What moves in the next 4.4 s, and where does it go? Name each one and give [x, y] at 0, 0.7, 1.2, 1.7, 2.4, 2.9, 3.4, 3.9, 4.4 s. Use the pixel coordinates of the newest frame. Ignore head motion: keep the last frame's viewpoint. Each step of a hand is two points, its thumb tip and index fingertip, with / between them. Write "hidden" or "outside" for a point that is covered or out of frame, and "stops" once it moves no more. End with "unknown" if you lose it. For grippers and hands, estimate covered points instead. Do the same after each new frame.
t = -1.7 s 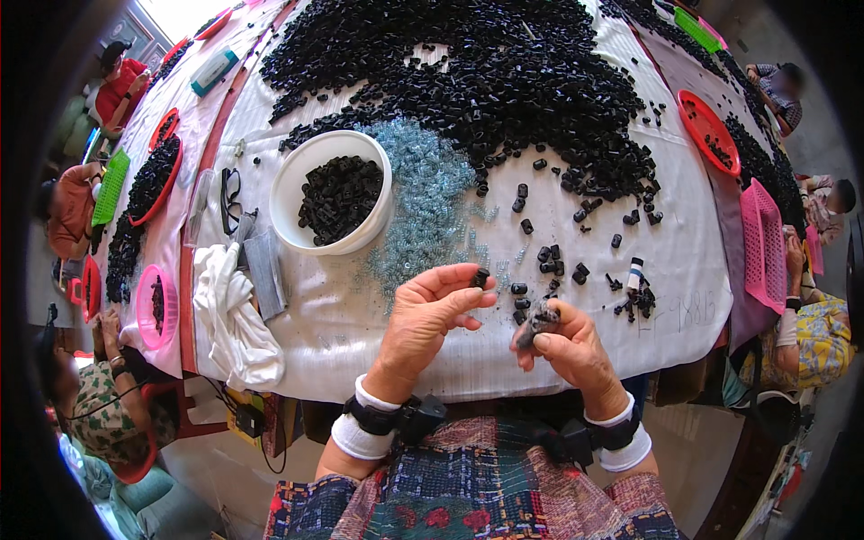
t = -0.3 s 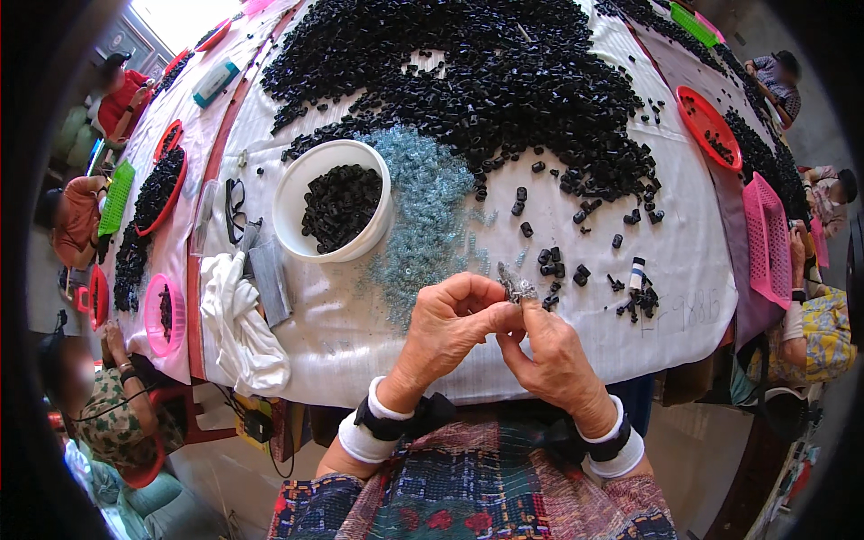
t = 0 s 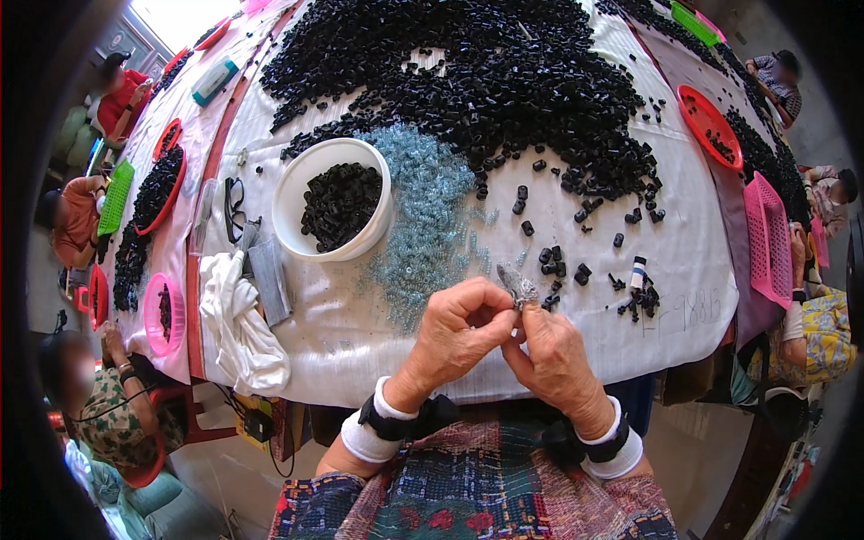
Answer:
small black plastic cap: [528, 228] [528, 228] [528, 228] [528, 228] [528, 228] [528, 228] [524, 231] [490, 322] [484, 311]
left hand: [510, 314]/[508, 311] [519, 308]/[517, 304] [511, 311]/[506, 309] [538, 342]/[533, 343] [518, 331]/[522, 338] [496, 332]/[514, 320] [489, 303]/[499, 296] [482, 315]/[482, 316] [479, 315]/[479, 304]
right hand: [506, 336]/[513, 310] [510, 331]/[516, 301] [501, 340]/[505, 321] [489, 393]/[473, 353] [496, 401]/[460, 348] [569, 249]/[573, 220] [527, 241]/[532, 217] [521, 326]/[524, 287] [551, 276]/[552, 258]

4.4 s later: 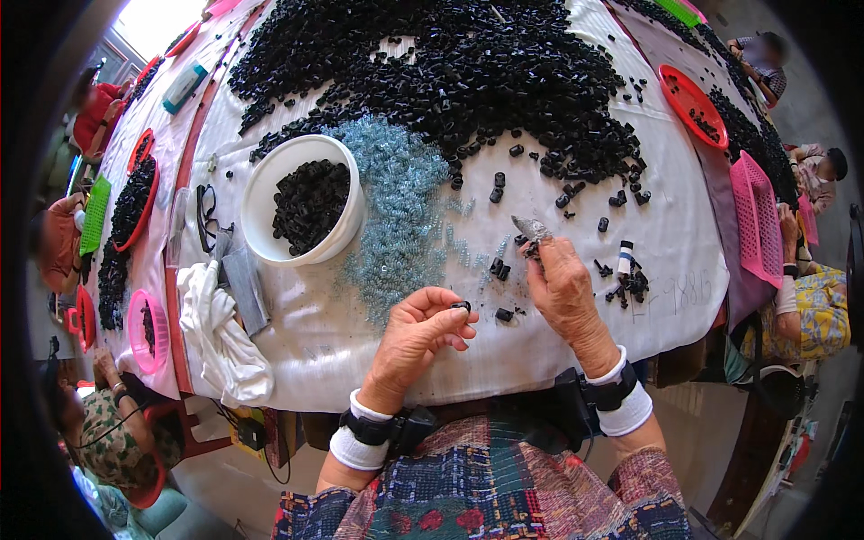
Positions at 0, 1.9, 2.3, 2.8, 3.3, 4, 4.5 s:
small black plastic cap: [464, 308] [464, 303] [465, 303] [468, 301] [465, 302] [479, 311] [488, 313]
left hand: [460, 312]/[460, 299] [464, 312]/[460, 298] [464, 311]/[461, 296] [469, 312]/[467, 299] [467, 311]/[465, 298] [485, 320]/[478, 307] [488, 317]/[486, 304]
right hand: [534, 265]/[535, 247] [531, 261]/[529, 249] [511, 252]/[503, 234] [534, 256]/[530, 239] [516, 269]/[513, 252] [505, 312]/[493, 285] [513, 305]/[514, 288]

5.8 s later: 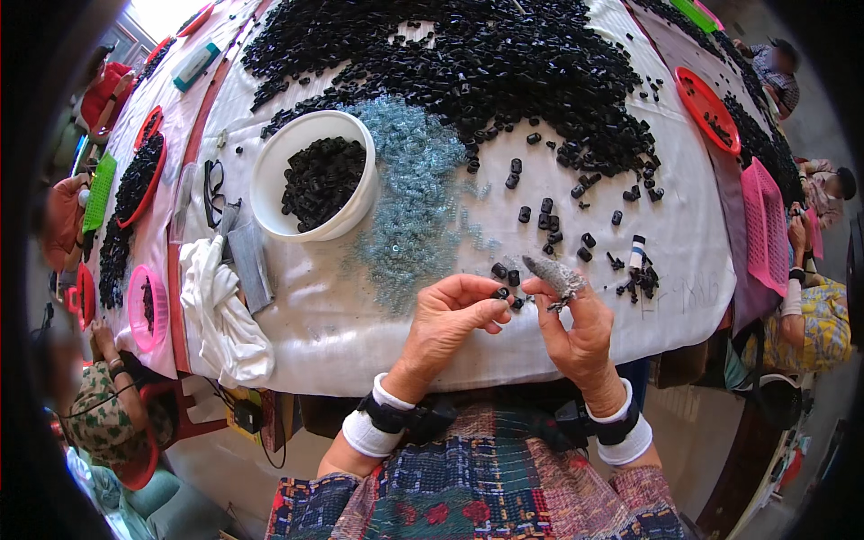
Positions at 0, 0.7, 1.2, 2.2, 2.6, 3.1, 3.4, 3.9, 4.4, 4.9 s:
small black plastic cap: [501, 293] [475, 289] [500, 296] [491, 291] [491, 286] [509, 292] [518, 297] [515, 299] [512, 302] [507, 297]
tiny black plastic pin: hidden hidden hidden hidden hidden [533, 276] [526, 284] [520, 289] hidden hidden
left hand: [500, 303]/[499, 288] [472, 300]/[472, 284] [495, 305]/[497, 290] [489, 301]/[487, 288] [489, 295]/[485, 284] [505, 303]/[505, 288] [514, 308]/[513, 293] [516, 308]/[512, 294] [511, 310]/[509, 302] [502, 300]/[504, 297]
right hand: [544, 297]/[540, 278] [594, 268]/[596, 253] [564, 262]/[563, 245] [547, 258]/[542, 248] [548, 258]/[539, 250] [538, 281]/[549, 249] [530, 294]/[542, 263] [527, 297]/[534, 277] [533, 313]/[529, 292] [519, 312]/[526, 280]

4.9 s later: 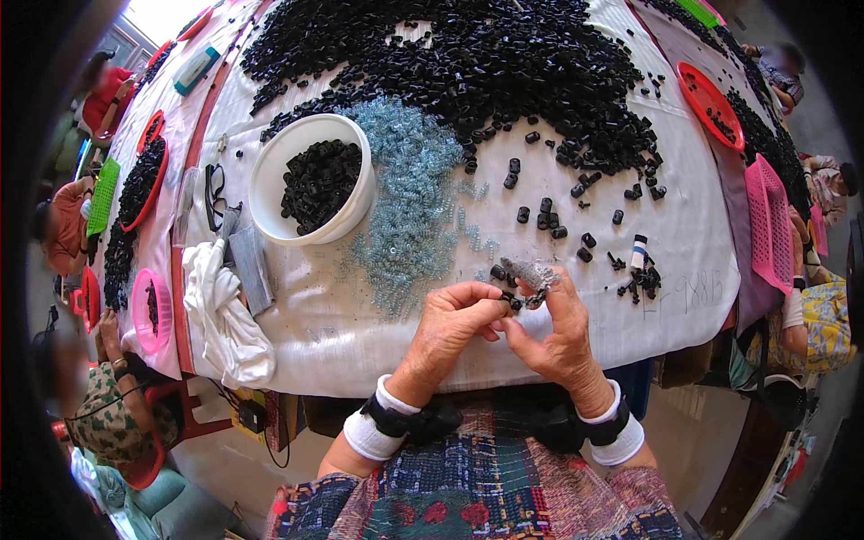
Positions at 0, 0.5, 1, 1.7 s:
left hand: [501, 301]/[504, 299] [503, 307]/[506, 304] [502, 304]/[510, 308] [485, 294]/[491, 297]
right hand: [518, 314]/[525, 282] [501, 322]/[514, 298] [509, 318]/[531, 307] [537, 294]/[554, 271]

